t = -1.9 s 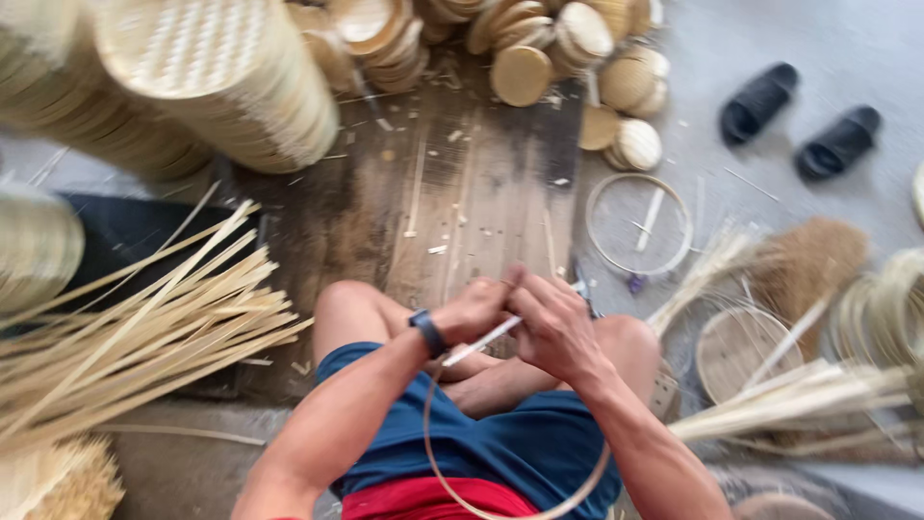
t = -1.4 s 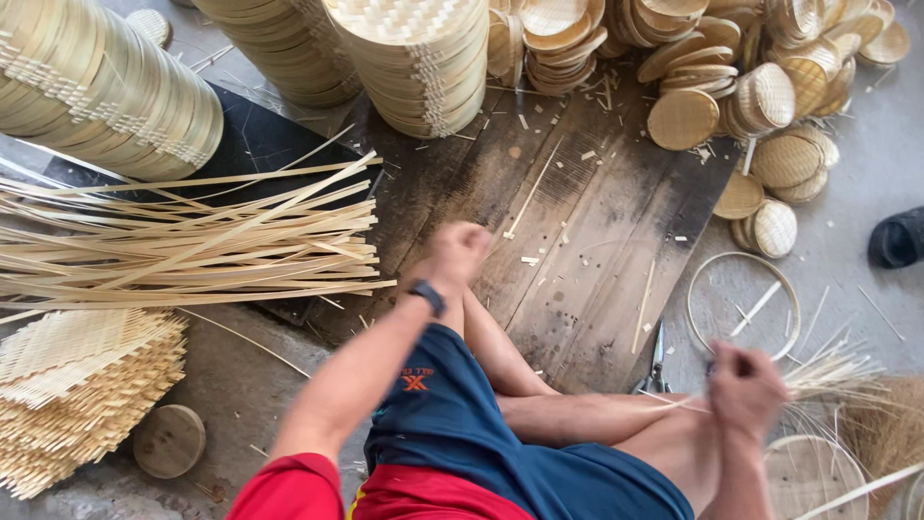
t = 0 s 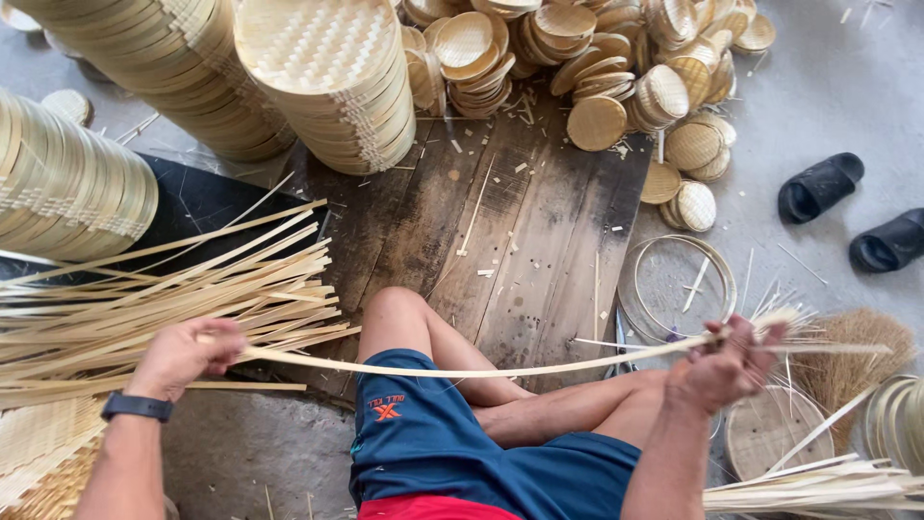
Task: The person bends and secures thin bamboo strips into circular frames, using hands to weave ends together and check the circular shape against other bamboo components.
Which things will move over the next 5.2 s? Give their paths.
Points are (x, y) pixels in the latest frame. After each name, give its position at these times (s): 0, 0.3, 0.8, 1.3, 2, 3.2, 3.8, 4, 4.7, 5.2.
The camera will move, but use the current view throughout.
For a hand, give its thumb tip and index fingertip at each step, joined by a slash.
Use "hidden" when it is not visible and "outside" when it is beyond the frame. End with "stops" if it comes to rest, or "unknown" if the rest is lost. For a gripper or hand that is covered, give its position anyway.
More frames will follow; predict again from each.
flat bamboo strip: (498, 373) (404, 348) (427, 348) (422, 348) (503, 263) (513, 306) (570, 356) (578, 418) (573, 338) (513, 320)
thin bamboo binding strip: (729, 347) (589, 313) (457, 364) (452, 366) (499, 329) (472, 290) (539, 339) (547, 341) (575, 350) (533, 376)
left hand: (238, 335)/(235, 328) (240, 272)/(243, 248) (452, 312)/(444, 325) (456, 327)/(448, 333) (457, 304)/(468, 310) (491, 342)/(497, 345) (516, 386)/(517, 400) (528, 420)/(529, 429) (519, 390)/(522, 399) (507, 369)/(514, 367)
right hand: (748, 323)/(779, 313) (581, 286)/(580, 272) (489, 345)/(452, 325) (486, 342)/(470, 327) (532, 336)/(524, 332) (533, 332)/(543, 327) (523, 346)/(521, 355) (505, 329)/(501, 343) (546, 354)/(539, 365) (519, 375)/(523, 366)

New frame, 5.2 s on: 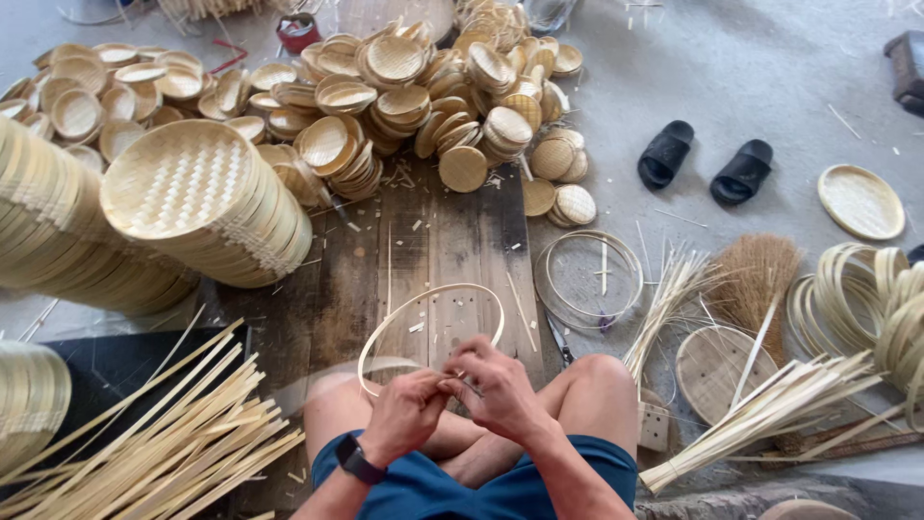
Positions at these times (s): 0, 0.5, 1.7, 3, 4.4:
flat bamboo strip: (432, 341) (542, 409) (524, 377) (419, 438) (431, 382)
thin bamboo binding strip: (465, 383) (467, 413) (467, 335) (426, 335) (442, 442)
left hand: (444, 388)/(451, 384) (481, 438)/(486, 448) (459, 363)/(456, 342) (441, 357)/(455, 369) (415, 349)/(417, 342)
right hand: (452, 388)/(452, 377) (447, 368)/(445, 381) (459, 351)/(446, 348) (464, 368)/(465, 363) (428, 402)/(446, 421)

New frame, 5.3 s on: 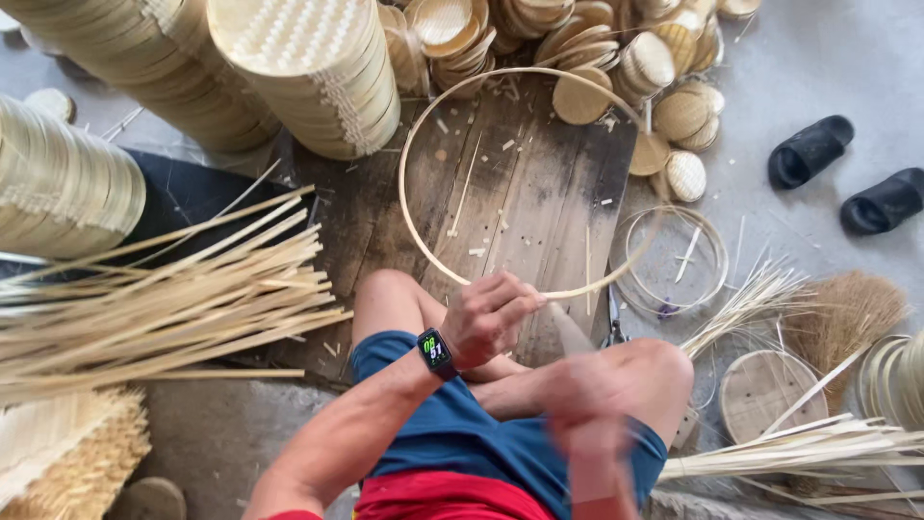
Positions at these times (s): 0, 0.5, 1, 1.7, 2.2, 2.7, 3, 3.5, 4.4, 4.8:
flat bamboo strip: (531, 183) (521, 292) (544, 390) (569, 324) (673, 259) stops
flat bamboo strip: hidden hidden hidden hidden hidden (261, 328) (412, 310) (514, 340) (418, 354) (421, 360)
thin bamboo binding strip: (566, 332) (650, 280) (527, 320) hidden hidden hidden hidden (792, 330) (448, 364) (441, 376)
left hand: (525, 313)/(538, 304) (497, 267)/(508, 263) (523, 275)/(529, 302) (444, 248)/(441, 253) (261, 280)/(267, 282) (399, 288)/(409, 276) (413, 313)/(412, 309) (242, 354)/(236, 357) (421, 296)/(422, 306) (449, 316)/(433, 331)
right hand: (581, 358)/(582, 370) (594, 312)/(592, 310) (542, 309)/(548, 294) (642, 279)/(651, 286) (660, 309)/(670, 311) (512, 300)/(513, 280) (663, 268)/(664, 262) (809, 308)/(819, 297) (486, 338)/(454, 328) (476, 335)/(451, 327)

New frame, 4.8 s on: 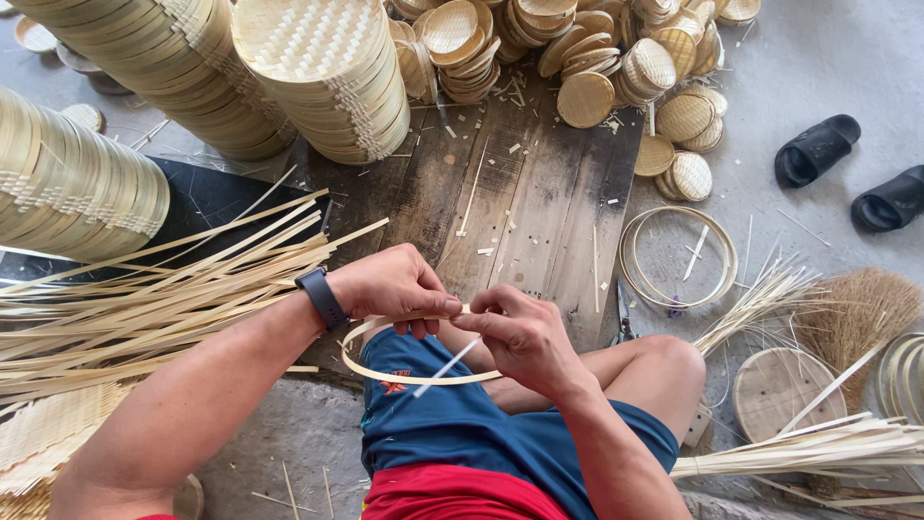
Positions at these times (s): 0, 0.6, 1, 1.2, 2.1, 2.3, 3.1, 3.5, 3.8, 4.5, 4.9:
flat bamboo strip: (430, 350) (480, 301) (563, 295) (560, 271) (586, 315) (542, 282) (603, 319) (549, 267) (624, 363) (612, 306) (538, 253)
thin bamboo binding strip: (450, 364) (504, 332) (578, 293) (569, 297) (552, 302) (500, 257) (541, 277) (541, 292) (542, 305) hidden hidden
left hand: (457, 307)/(442, 323) (501, 293)/(501, 315) (518, 267)/(531, 285) (523, 274)/(535, 291) (538, 327)/(548, 332) (534, 316)/(542, 311) (547, 344)/(555, 344) (544, 306)/(549, 306) (560, 361)/(567, 369) (548, 334)/(553, 347) (541, 318)/(557, 300)
right hand: (484, 325)/(460, 316) (528, 298)/(530, 281) (592, 306)/(591, 299) (578, 313)/(582, 309) (550, 295)/(561, 296) (569, 310)/(579, 300) (551, 284)/(543, 299) (546, 344)/(547, 337) (566, 297)/(555, 307) (563, 309)/(565, 308) (558, 323)/(561, 318)

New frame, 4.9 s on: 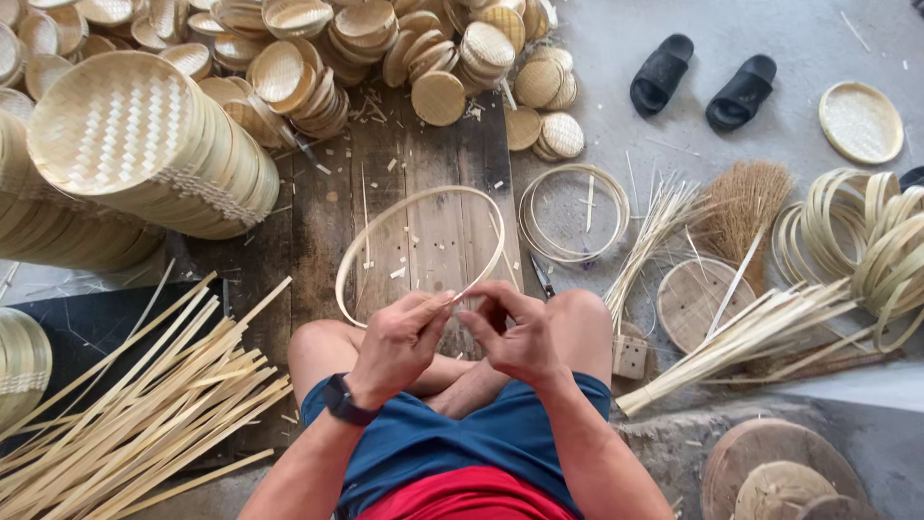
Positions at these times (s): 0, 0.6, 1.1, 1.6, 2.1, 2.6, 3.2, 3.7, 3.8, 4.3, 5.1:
flat bamboo strip: (420, 257) (523, 275) (495, 407) (391, 348) (392, 348) (403, 383) (457, 411) (429, 399) (425, 397) (421, 383) (487, 258)
thin bamboo binding strip: hidden (463, 275) (457, 306) (475, 314) hidden hidden hidden hidden hidden hidden hidden
left hand: (445, 317)/(453, 295) (467, 306)/(461, 287) (455, 311)/(450, 309) (443, 300)/(452, 304) (455, 305)/(465, 307) (452, 300)/(462, 310) (453, 306)/(461, 318) (466, 315)/(474, 316) (465, 313)/(472, 314) (462, 303)/(464, 316) (509, 312)/(523, 278)
right hand: (463, 315)/(465, 309) (461, 290)/(449, 288) (455, 283)/(455, 280) (482, 301)/(468, 296) (463, 315)/(460, 307) (467, 306)/(472, 309) (468, 318)/(476, 311) (471, 320)/(472, 320) (472, 315)/(476, 315) (474, 320)/(477, 317) (546, 294)/(525, 285)

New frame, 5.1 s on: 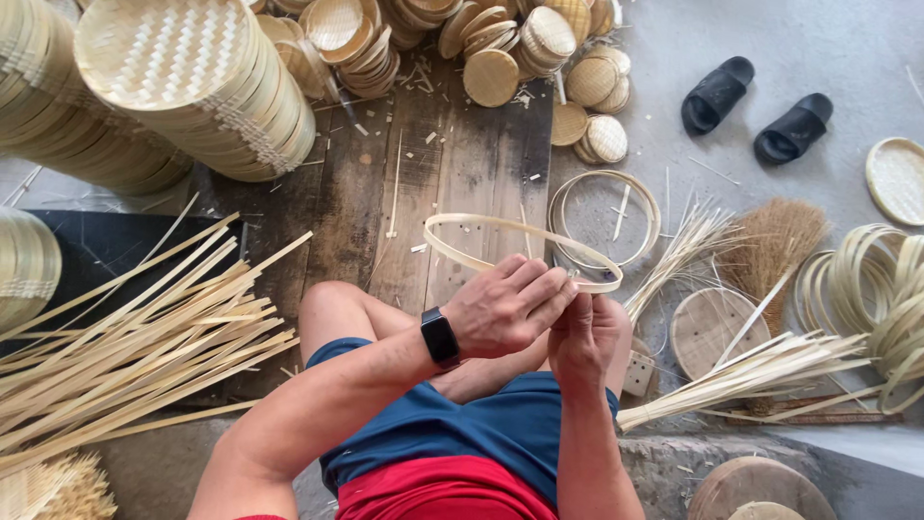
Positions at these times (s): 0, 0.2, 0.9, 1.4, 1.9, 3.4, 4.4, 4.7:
flat bamboo strip: (523, 253) (522, 272) (542, 236) (435, 174) (523, 369) (602, 208) stops
flat bamboo strip: hidden hidden hidden hidden hidden hidden (504, 317) (345, 317)
left hand: (549, 311)/(571, 279) (547, 314)/(568, 278) (533, 305)/(545, 292) (478, 273)/(492, 260) (485, 252)/(500, 271) (253, 308)/(259, 301) (230, 333)/(225, 329) (80, 262)/(82, 251)
right hand: (585, 300)/(563, 287) (586, 298)/(565, 305) (552, 320)/(549, 346) (668, 341)/(665, 372) (499, 294)/(508, 272) (595, 274)/(599, 272) (789, 282)/(796, 280) (550, 204)/(562, 180)

